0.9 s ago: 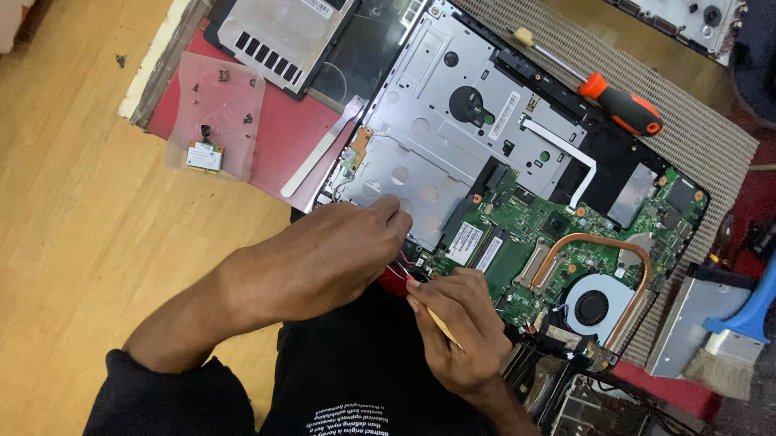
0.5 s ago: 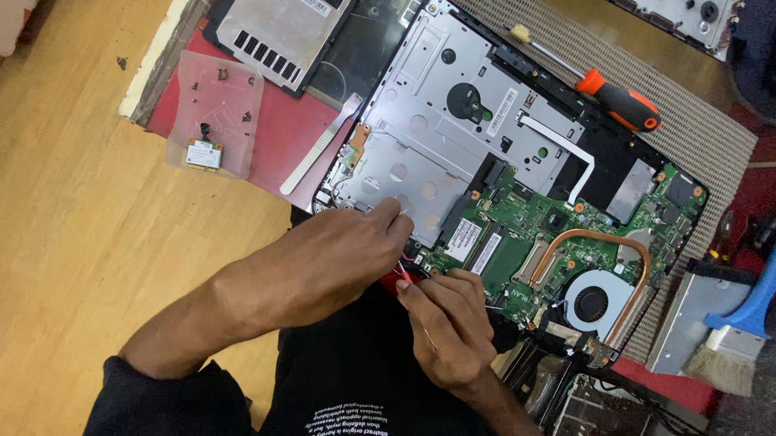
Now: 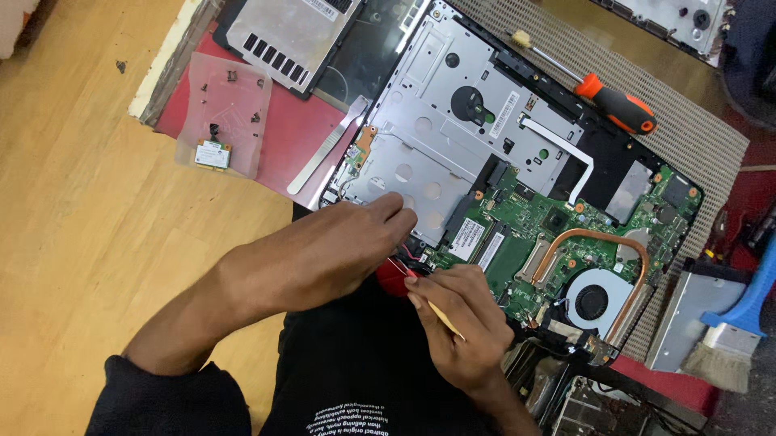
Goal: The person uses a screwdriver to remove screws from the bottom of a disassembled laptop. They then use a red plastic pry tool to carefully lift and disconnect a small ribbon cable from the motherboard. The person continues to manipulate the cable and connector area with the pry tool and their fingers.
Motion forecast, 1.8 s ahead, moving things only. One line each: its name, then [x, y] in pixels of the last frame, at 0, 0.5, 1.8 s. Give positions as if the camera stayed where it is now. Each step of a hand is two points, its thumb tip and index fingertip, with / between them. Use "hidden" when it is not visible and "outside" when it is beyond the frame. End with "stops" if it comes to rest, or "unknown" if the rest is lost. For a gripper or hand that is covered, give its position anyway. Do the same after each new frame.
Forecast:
red-tipped pry tool with yellow handle: [434, 308] [434, 304] [467, 306]
left hand: [352, 247]/[389, 249] [352, 250]/[389, 250] [400, 269]/[412, 255]
right hand: [412, 292]/[411, 283] [412, 289]/[412, 282] [448, 295]/[442, 289]

